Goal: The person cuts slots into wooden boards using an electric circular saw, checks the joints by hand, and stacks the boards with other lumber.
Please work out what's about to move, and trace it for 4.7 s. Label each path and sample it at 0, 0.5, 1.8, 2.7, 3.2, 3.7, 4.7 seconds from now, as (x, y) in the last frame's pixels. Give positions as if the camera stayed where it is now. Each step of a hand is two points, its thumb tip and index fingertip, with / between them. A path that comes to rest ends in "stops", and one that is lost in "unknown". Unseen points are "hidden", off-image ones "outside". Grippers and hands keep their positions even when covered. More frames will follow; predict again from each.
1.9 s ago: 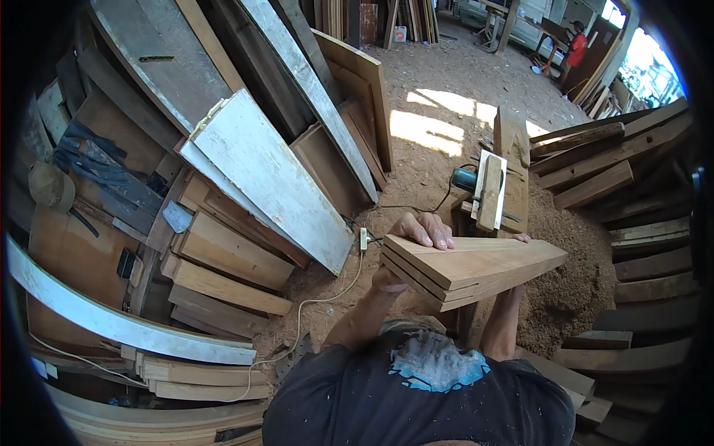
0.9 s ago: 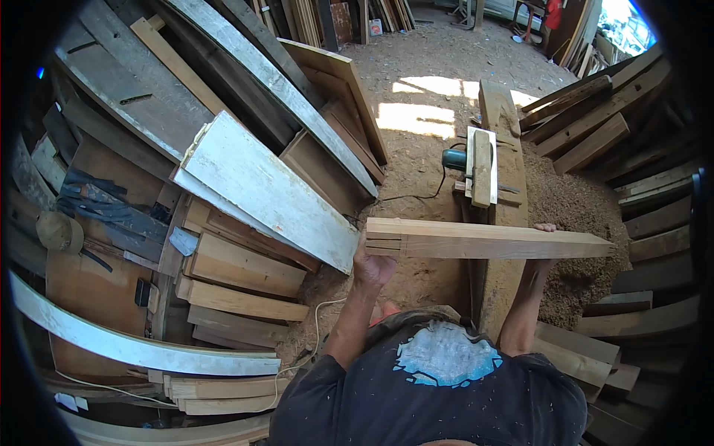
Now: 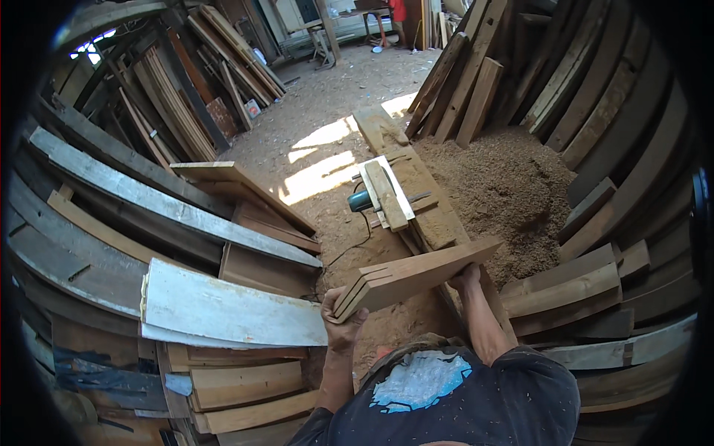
wide wooden board with slotted ends: (415, 274) (447, 251) (433, 266) (421, 299) (405, 277) (462, 189) (449, 122)
left hand: (365, 310)/(350, 290) (424, 302)/(402, 245) (377, 292)/(375, 278) (352, 350)/(343, 338) (345, 362)/(333, 355) (358, 296)/(313, 279) (480, 79)/(421, 19)
right hand: (479, 250)/(460, 242) (470, 248)/(456, 241) (458, 253)/(458, 255) (462, 261)/(444, 265) (455, 226)/(430, 229) (489, 189)/(478, 174) (437, 209)/(442, 194)

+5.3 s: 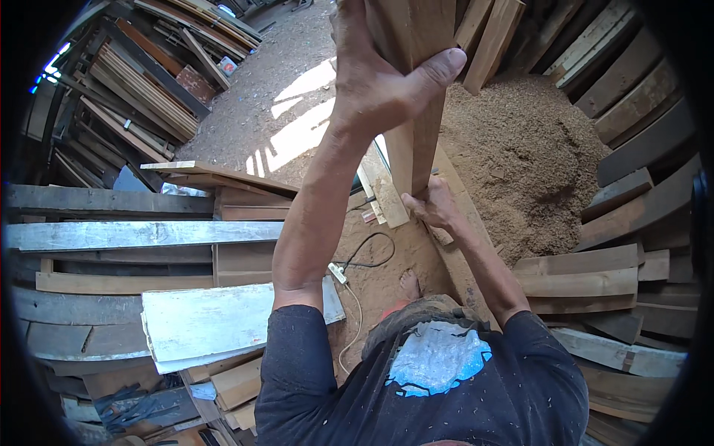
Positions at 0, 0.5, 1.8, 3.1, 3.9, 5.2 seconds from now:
wide wooden board with slotted ends: (415, 117) (408, 48) (381, 92) (336, 41) (392, 119) (399, 68)
left hand: (466, 52)/outside (438, 38)/outside (385, 5)/outside outside (399, 60)/outside (418, 71)/outside
right hand: (406, 199)/(410, 187) (402, 192)/(407, 187) (384, 160)/(390, 153) (356, 110)/(358, 102) (415, 132)/(399, 126) (401, 183)/(404, 178)

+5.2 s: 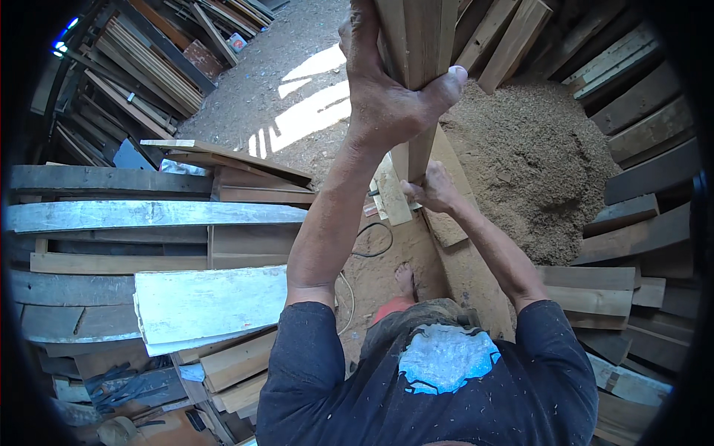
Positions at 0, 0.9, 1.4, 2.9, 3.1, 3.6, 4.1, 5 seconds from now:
wide wooden board with slotted ends: (418, 61) (404, 105) (390, 84) (624, 100) (615, 170) (589, 190) (610, 249) (598, 244)
left hand: (444, 71)/outside (422, 37)/outside (398, 16)/outside (577, 205)/(571, 53) (281, 209)/(283, 215) (368, 220)/(367, 220) (377, 180)/(380, 176) (372, 279)/(368, 277)
right hand: (407, 180)/(411, 176) (396, 161)/(404, 158) (389, 141)/(394, 132) (575, 177)/(587, 131) (604, 242)/(617, 204) (578, 233)/(589, 215) (597, 286)/(612, 273) (584, 279)/(603, 266)

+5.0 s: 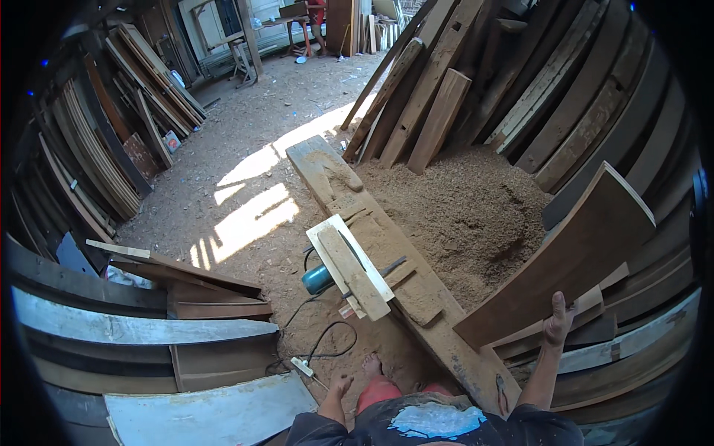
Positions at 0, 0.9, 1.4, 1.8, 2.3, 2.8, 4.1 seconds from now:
wide wooden board with slotted ends: (558, 265) (469, 307) outside outside outside outside outside
left hand: (353, 376)/(348, 375) (375, 416)/(381, 401) outside outside outside outside outside
right hand: (557, 295)/(568, 278) (499, 321)/(489, 305) (336, 414)/(325, 410) (317, 442)/outside outside (321, 443)/outside outside

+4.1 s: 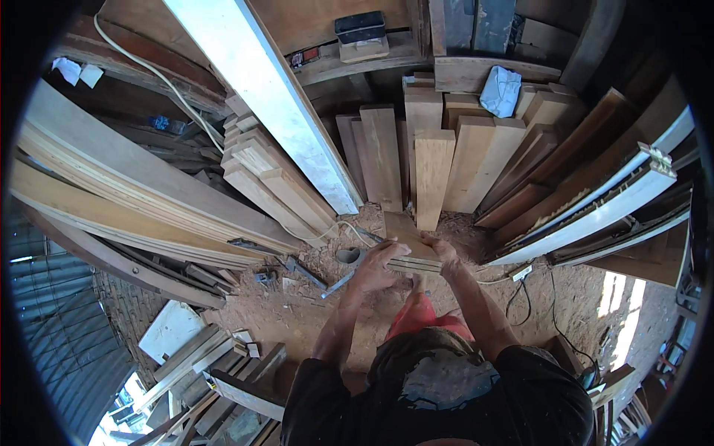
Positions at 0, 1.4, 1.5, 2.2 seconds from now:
wide wooden board with slotted ends: (408, 243) (403, 231) (401, 232) (398, 256)
brown wooden board with slotted end: (382, 156) (375, 206) (374, 208) (393, 237)
left hand: (410, 280)/(406, 255) (369, 204)/(362, 188) (369, 207)/(362, 191) (362, 238)/(377, 233)

